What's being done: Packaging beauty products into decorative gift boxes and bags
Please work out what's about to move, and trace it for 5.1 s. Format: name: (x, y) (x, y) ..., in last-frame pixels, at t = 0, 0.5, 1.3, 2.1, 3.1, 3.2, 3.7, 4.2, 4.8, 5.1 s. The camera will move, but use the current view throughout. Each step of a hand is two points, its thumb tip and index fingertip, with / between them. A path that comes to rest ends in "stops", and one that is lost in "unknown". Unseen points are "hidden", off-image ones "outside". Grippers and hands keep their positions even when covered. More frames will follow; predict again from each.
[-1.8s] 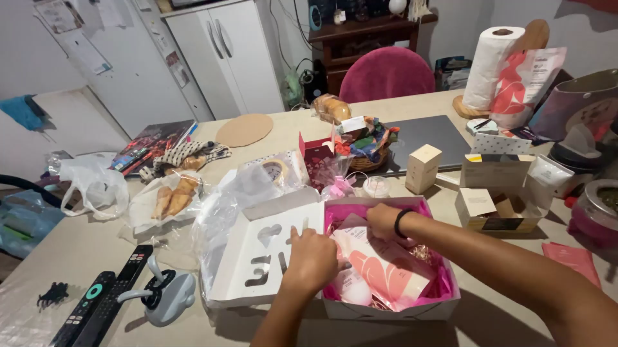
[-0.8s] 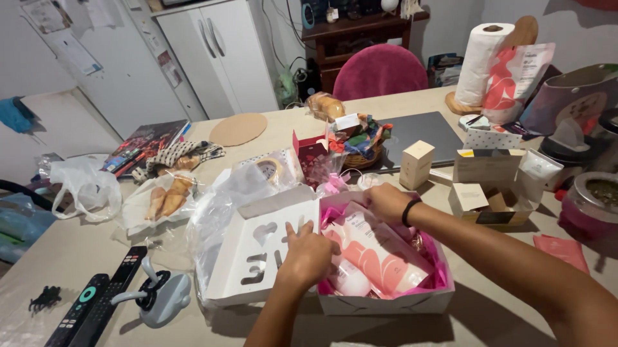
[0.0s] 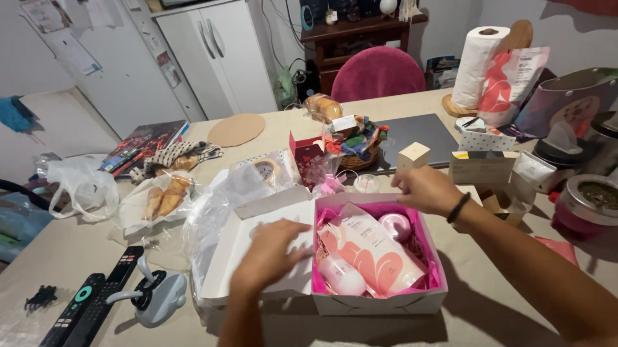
white LOVE gift box: (365, 255) (365, 255) (371, 252) (370, 248) (368, 250) (369, 251) (373, 254) (378, 253) (464, 82) (445, 91)
left hand: (315, 252)/(314, 229) (229, 312)/(255, 321) (341, 279)/(311, 235) (411, 288)/(413, 274) (313, 252)/(302, 238) (317, 259)/(319, 248) (323, 260)/(326, 245) (326, 272)/(321, 248) (450, 60)/(424, 71) (427, 72)/(403, 69)
right hand: (395, 199)/(393, 187) (406, 204)/(404, 187) (399, 197)/(382, 197) (407, 197)/(396, 187) (408, 228)/(406, 235) (409, 243)/(398, 242) (419, 249)/(397, 246) (429, 245)/(413, 247) (511, 60)/(508, 45) (478, 78)/(477, 69)

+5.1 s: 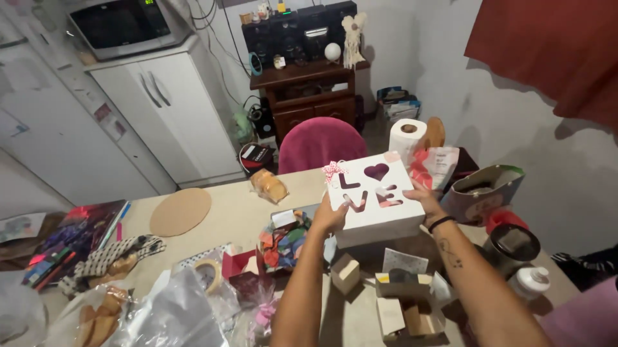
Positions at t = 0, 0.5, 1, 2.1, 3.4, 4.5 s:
white LOVE gift box: (374, 199) (368, 215) stops
white polka-dot gift bag: (405, 262) (405, 262) (390, 255) outside outside outside
left hand: (351, 200)/(331, 186) (355, 220)/(347, 207) (362, 263)/(361, 254) outside outside outside
right hand: (400, 192)/(401, 175) (382, 213)/(385, 198) (407, 250)/(407, 248) outside outside outside

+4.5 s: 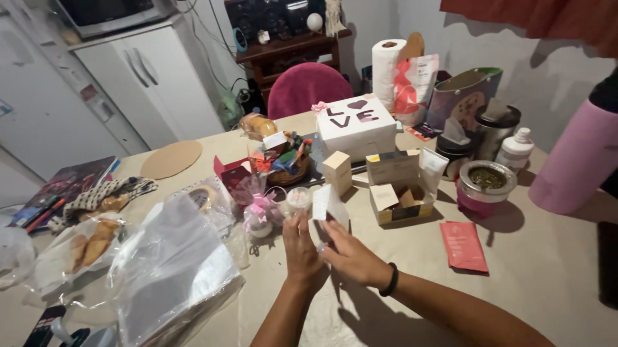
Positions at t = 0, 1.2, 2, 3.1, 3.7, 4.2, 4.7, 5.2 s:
white polka-dot gift bag: (329, 212) (318, 231) (331, 232) (349, 251) (341, 248) (321, 243) (313, 243) (311, 244)
long slim cream box: (359, 182) (359, 182) (359, 182) (359, 182) (359, 182) (359, 182) (359, 167) (359, 146)
left hand: (327, 239)/(306, 211) (330, 240)/(313, 227) (346, 247)/(325, 225) (355, 278)/(357, 250) (337, 257)/(333, 255) (309, 242)/(302, 238) (303, 244)/(294, 232) (295, 255)/(296, 248)
right hand: (319, 246)/(320, 219) (339, 248)/(341, 246) (336, 243)/(336, 244) (337, 270)/(341, 264) (337, 265)/(340, 265) (361, 181)/(357, 176) (354, 191)/(358, 175) (363, 149)/(360, 124)

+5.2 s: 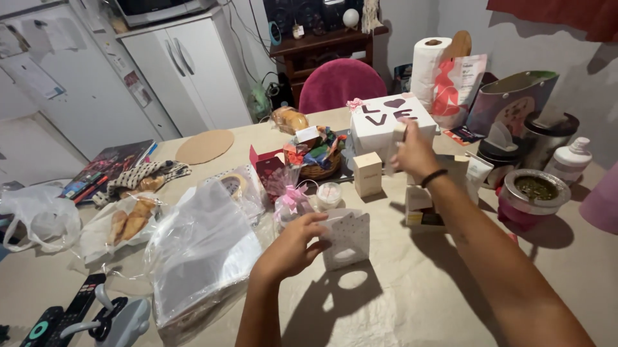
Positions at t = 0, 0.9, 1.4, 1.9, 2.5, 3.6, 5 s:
white polka-dot gift bag: (345, 239) (367, 230) (375, 238) (371, 234) (360, 225) (365, 221) (360, 218)
long slim cream box: (397, 145) (373, 207) (359, 225) hidden hidden hidden hidden
left hand: (327, 248)/(328, 241) (364, 245)/(360, 215) (357, 243)/(364, 244) (354, 234)/(360, 232) (337, 236)/(338, 225) (338, 223)/(345, 213) (336, 222)/(338, 216)
right hand: (401, 148)/(401, 122) (381, 193)/(367, 170) (367, 224)/(364, 220) (353, 217)/(356, 210) (433, 200)/(436, 203) (410, 209)/(414, 203) (430, 206)/(444, 191)

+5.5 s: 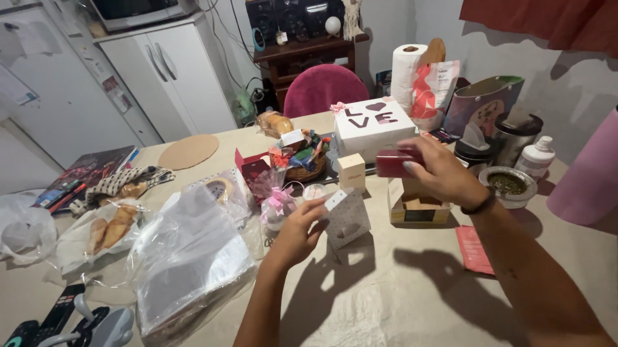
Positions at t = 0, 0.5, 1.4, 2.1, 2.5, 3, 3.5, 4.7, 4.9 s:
white polka-dot gift bag: (346, 218) (350, 222) (348, 220) (341, 217) (340, 216) (373, 228) (377, 226) (332, 249) (334, 252)
dark red perfume bottle: (397, 163) (344, 186) (350, 231) (345, 227) hidden hidden hidden (401, 211) (390, 219)
left hand: (325, 224)/(329, 218) (327, 225)/(331, 222) (327, 215)/(331, 207) (338, 245)/(326, 221) (315, 236)/(317, 213) (373, 211)/(372, 212) (378, 189)/(381, 191) (303, 245)/(307, 224) (333, 273)/(323, 240)
right hand: (405, 163)/(399, 142) (347, 191)/(334, 172) (330, 188)/(339, 190) (334, 190)/(338, 184) (373, 202)/(377, 205) (405, 209)/(383, 221) (396, 212)/(374, 225) (388, 229)/(397, 203) (379, 238)/(385, 205)

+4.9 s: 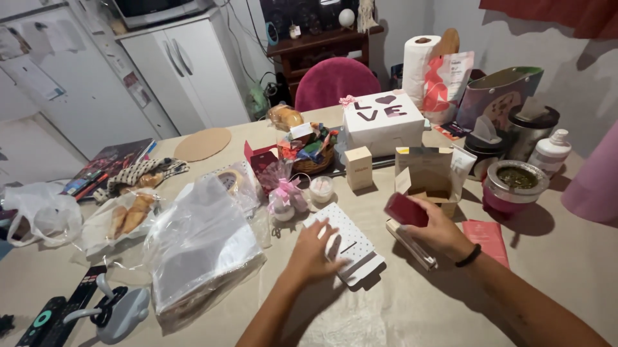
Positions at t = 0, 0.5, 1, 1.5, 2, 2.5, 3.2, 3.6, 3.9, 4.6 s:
white polka-dot gift bag: (348, 243) (334, 216) (369, 237) (373, 234) (374, 233) (375, 242) (376, 245) (375, 244) (374, 245) (370, 231)
dark red perfume bottle: (406, 210) (382, 217) (374, 164) (367, 200) (380, 197) (368, 216) (371, 240) (373, 254) (372, 254) (368, 245)
left hand: (346, 263)/(337, 230) (349, 240)/(349, 232) (356, 230)/(365, 225) (367, 229)/(362, 207) (360, 227)/(361, 211) (358, 234)/(357, 215) (362, 233)/(367, 206) (362, 226)/(366, 200) (361, 228)/(364, 200) (356, 202)/(363, 204)
right hand: (395, 229)/(400, 196) (392, 208)/(384, 204) (379, 177)/(368, 138) (378, 205)/(359, 189) (394, 208)/(376, 203) (374, 223)/(363, 225) (366, 230)/(378, 232) (378, 229)/(385, 231) (381, 229)/(385, 232) (378, 196)/(366, 195)

